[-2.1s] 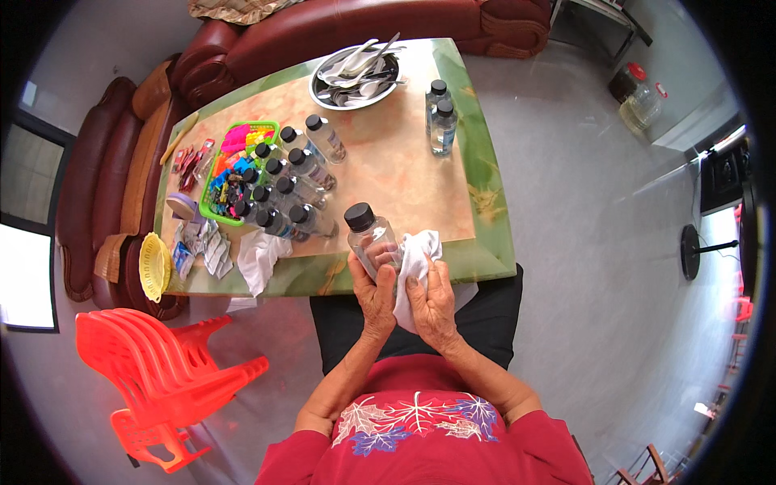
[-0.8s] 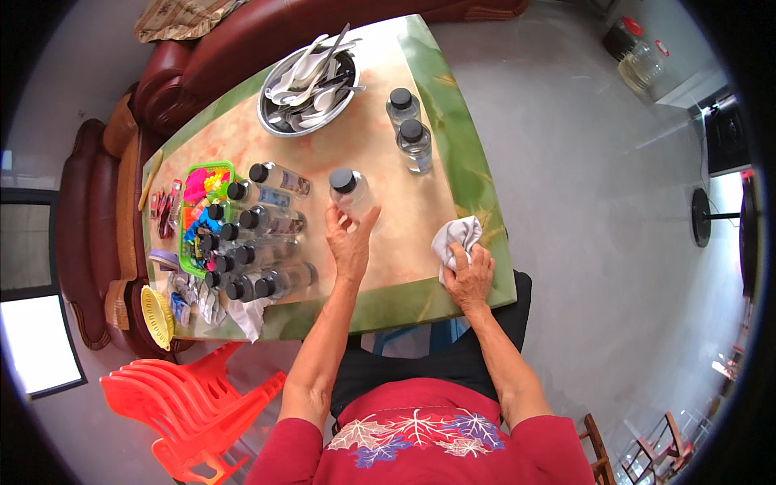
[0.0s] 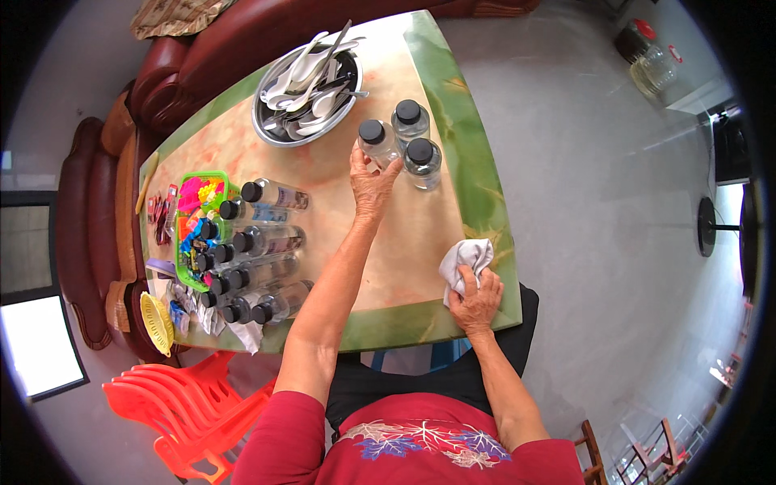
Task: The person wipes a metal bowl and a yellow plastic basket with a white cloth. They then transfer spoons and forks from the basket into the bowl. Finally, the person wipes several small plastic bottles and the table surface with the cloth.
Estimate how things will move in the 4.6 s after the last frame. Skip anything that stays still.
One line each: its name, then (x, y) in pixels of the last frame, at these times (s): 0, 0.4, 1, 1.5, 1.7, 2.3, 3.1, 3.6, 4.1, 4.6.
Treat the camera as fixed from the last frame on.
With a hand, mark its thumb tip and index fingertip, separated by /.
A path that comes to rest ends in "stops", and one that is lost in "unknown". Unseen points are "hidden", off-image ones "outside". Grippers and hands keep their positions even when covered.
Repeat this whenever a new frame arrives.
clear plastic bottle with black cap: (276, 195) (276, 195) (303, 200) (376, 301) (371, 295) (347, 357) (356, 389) (361, 399) (335, 366) (374, 387)
white cloth: (466, 262) (467, 263) (466, 259) (468, 256) (468, 252) (363, 351) (410, 385) (395, 379) (397, 375) (396, 397)
left hand: (404, 164)/(367, 134) (315, 185)/(275, 152) (296, 200)/(286, 178) (381, 305)/(370, 282) (386, 301)/(368, 278) (357, 370)/(350, 346) (298, 372)/(328, 348) (364, 398)/(349, 375) (332, 369)/(322, 345) (394, 398)/(359, 363)
right hand: (457, 289)/(463, 266) (460, 288)/(465, 266) (458, 284)/(464, 263) (460, 279)/(466, 255) (456, 267)/(466, 245) (362, 357)/(360, 331) (410, 388)/(407, 368) (386, 371)/(377, 343) (387, 381)/(398, 351) (392, 400)/(392, 369)

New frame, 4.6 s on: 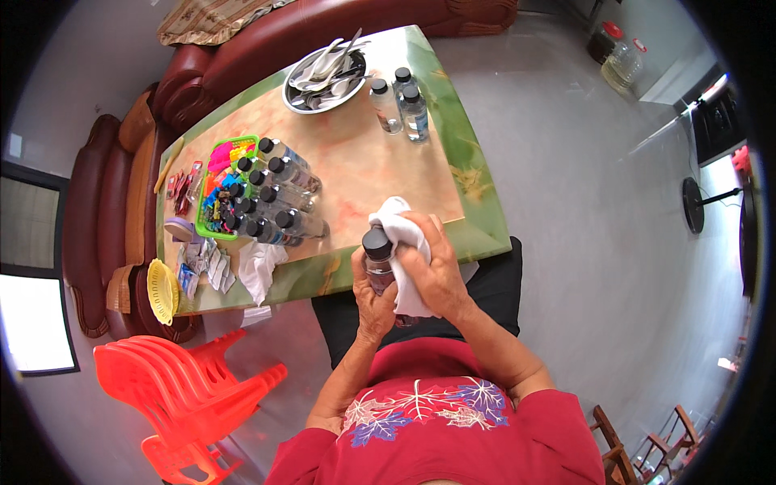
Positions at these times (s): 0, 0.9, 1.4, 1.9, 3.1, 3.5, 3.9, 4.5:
clear plastic bottle with black cap: (383, 267) (380, 276) (348, 266) (408, 277) (335, 246) (378, 270) (339, 251) (338, 260)
white cloth: (404, 249) (422, 264) (412, 239) (432, 227) (369, 292) (374, 217) (366, 271) (377, 254)
left hand: (401, 275)/(370, 242) (383, 271)/(376, 237) (334, 250)/(341, 233) (392, 261)/(401, 237) (294, 248)/(320, 224) (350, 252)/(361, 233) (308, 251)/(330, 232) (314, 249)/(316, 227)
right hand: (401, 250)/(399, 218) (420, 240)/(407, 239) (459, 244)/(450, 237) (434, 247)/(432, 223) (384, 314)/(371, 302) (377, 255)/(375, 227) (376, 300)/(368, 280) (379, 273)/(377, 261)

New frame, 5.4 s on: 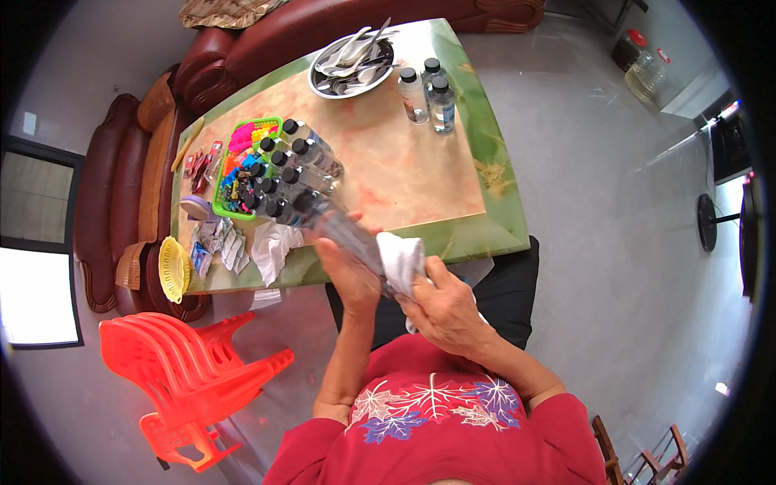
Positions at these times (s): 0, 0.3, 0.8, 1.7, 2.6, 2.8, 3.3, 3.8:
clear plastic bottle with black cap: (348, 240) (390, 257) (385, 239) (384, 252) (367, 249) (344, 245) (398, 281) (406, 281)
white cloth: (401, 263) (407, 216) (399, 239) (419, 248) (391, 229) (404, 274) (417, 231) (440, 242)
left hand: (320, 241)/(332, 213) (371, 256)/(390, 220) (397, 246)/(375, 217) (408, 278)/(369, 228) (354, 242)/(361, 208) (323, 244)/(330, 213) (412, 300)/(376, 237) (428, 311)/(388, 242)
right hand: (403, 300)/(400, 269) (405, 249)/(406, 223) (407, 269)/(405, 246) (404, 233)/(391, 229) (395, 266)/(397, 244) (404, 310)/(410, 292) (428, 268)/(415, 235) (445, 277)/(434, 246)

